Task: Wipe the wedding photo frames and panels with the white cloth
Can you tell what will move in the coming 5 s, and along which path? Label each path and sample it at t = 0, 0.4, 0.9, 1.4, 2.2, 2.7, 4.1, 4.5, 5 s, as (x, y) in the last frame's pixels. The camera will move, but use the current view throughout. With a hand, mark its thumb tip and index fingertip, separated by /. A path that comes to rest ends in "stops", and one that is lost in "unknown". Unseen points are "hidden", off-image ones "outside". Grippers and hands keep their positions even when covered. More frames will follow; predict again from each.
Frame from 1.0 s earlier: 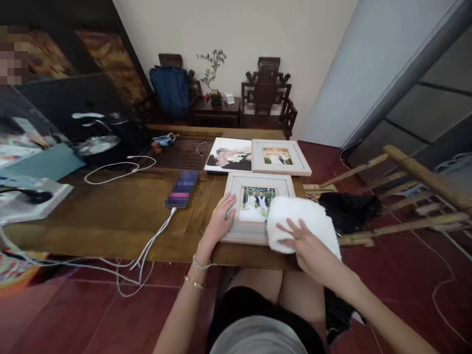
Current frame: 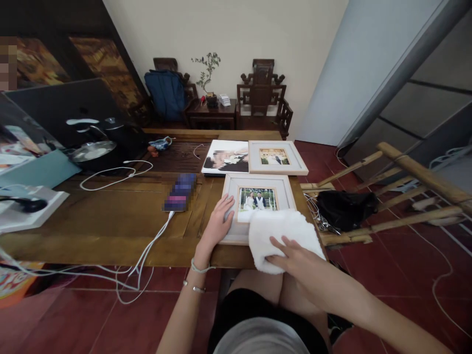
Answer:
white cloth: (284, 237) (277, 178) (281, 228) (278, 182) (277, 195) (278, 214) (275, 181) (281, 215) (274, 183)
right hand: (299, 272)/(262, 257) (282, 194)/(261, 183) (293, 256)/(260, 248) (280, 200)/(261, 193) (281, 213)/(261, 205) (284, 235)/(260, 230) (277, 199)/(260, 193) (289, 240)/(263, 233) (276, 199)/(259, 193)

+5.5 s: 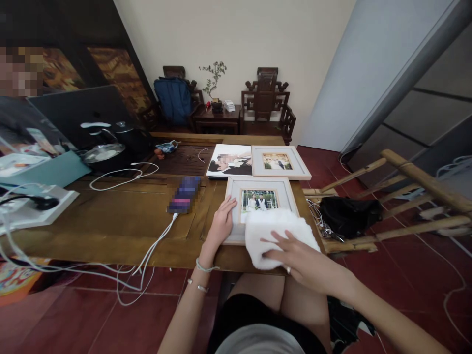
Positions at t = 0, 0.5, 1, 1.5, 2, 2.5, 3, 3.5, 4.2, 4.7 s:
white cloth: (279, 236) (279, 180) (282, 218) (281, 195) (280, 200) (280, 209) (280, 186) (273, 229) (282, 217) (261, 181)
left hand: (232, 209)/(240, 203) (231, 210)/(241, 203) (231, 209)/(240, 202) (230, 209)/(239, 201) (230, 208)/(240, 201) (230, 206)/(239, 200) (230, 206)/(240, 200) (231, 206)/(240, 198) (234, 206)/(240, 197) (233, 204)/(234, 189)
right hand: (292, 262)/(261, 258) (280, 196)/(263, 188) (293, 243)/(266, 237) (280, 213)/(263, 205) (285, 219)/(264, 211) (284, 228)/(263, 222) (280, 203)/(263, 195) (287, 251)/(259, 247) (285, 237)/(260, 230) (256, 198)/(239, 189)

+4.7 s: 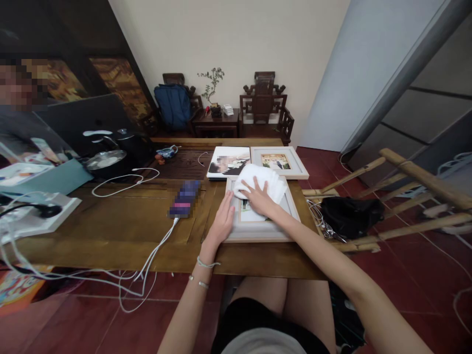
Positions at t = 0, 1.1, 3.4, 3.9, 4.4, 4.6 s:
white cloth: (260, 184) (291, 209) (312, 230) stops
framed wedding photo with green garden: (260, 206) (259, 207) (322, 157) (347, 130) (301, 149) (289, 157)
framed wedding photo with golden backdrop: (276, 162) (276, 162) (275, 161) (282, 154) (250, 205) (247, 211)
left hand: (233, 207)/(233, 192) (233, 213)/(226, 207) (266, 170)/(264, 170) (257, 171)/(256, 169) (215, 232)/(214, 232) (214, 241)/(214, 242)
right hand: (255, 200)/(238, 192) (298, 236)/(275, 225) (358, 185)/(365, 181) (390, 166)/(391, 153) (333, 163)/(334, 157) (315, 167)/(317, 162)

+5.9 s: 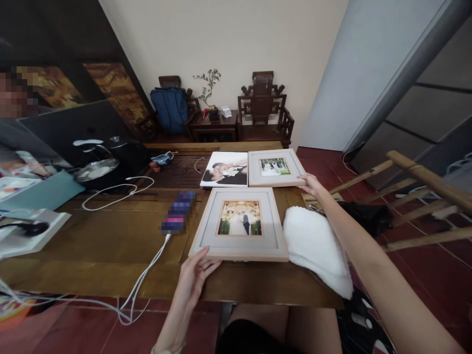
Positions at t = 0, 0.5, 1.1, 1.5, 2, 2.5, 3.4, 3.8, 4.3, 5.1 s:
white cloth: (316, 246) (316, 246) (317, 240) (322, 233) (371, 260) (338, 213) (283, 218) (284, 210) (269, 186) (288, 189)
framed wedding photo with golden backdrop: (240, 218) (243, 218) (242, 219) (242, 221) (242, 222) (244, 221) (250, 223) (251, 223) stops
left hand: (209, 250)/(209, 247) (210, 248)/(207, 245) (209, 248)/(207, 245) (209, 248)/(206, 245) (210, 248)/(207, 245) (213, 250)/(210, 244) (223, 234)/(209, 236) (224, 217)/(230, 205) (232, 219)/(238, 211) (232, 218)/(237, 212)
right hand: (298, 179)/(301, 174) (296, 178)/(299, 173) (302, 261)/(287, 248) (321, 253)/(307, 248) (390, 228)/(393, 244) (344, 204)/(355, 207) (290, 246)/(273, 243) (296, 235)/(275, 224) (265, 205)/(253, 203) (287, 204)/(273, 202)

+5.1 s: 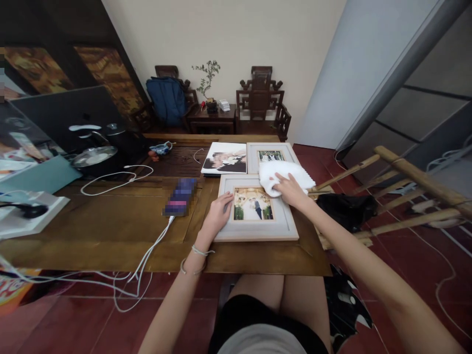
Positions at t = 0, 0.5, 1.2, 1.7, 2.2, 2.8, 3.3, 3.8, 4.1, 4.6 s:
white cloth: (285, 178) (298, 180) (260, 175) (267, 176) (296, 212) (294, 207) (279, 185) (284, 221) (277, 204) (282, 212)
right hand: (283, 191)/(270, 189) (297, 181)/(296, 182) (258, 191)/(249, 190) (264, 189)/(254, 187) (298, 229)/(277, 222) (291, 223)/(278, 214) (279, 199)/(265, 190) (290, 244)/(265, 240) (277, 221)/(260, 216) (284, 231)/(262, 226)

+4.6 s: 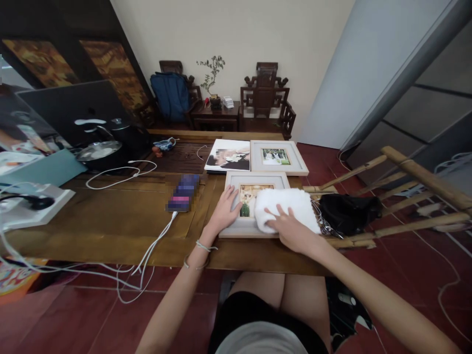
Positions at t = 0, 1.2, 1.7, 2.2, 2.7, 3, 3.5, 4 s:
white cloth: (285, 210) (262, 215) (257, 198) (294, 216) (302, 217) (306, 193) (257, 173) (304, 191)
left hand: (241, 203)/(240, 191) (236, 197)/(240, 189) (234, 195)/(235, 184) (241, 201)/(240, 190) (241, 202)/(242, 193) (240, 203)/(243, 195) (240, 202)/(244, 195) (231, 204)/(242, 193)
right hand: (287, 230)/(265, 224) (275, 235)/(248, 234) (241, 216)/(238, 215) (279, 232)/(273, 236) (287, 234)/(280, 237) (302, 208)/(287, 206) (247, 186)/(244, 185) (298, 204)/(289, 205)

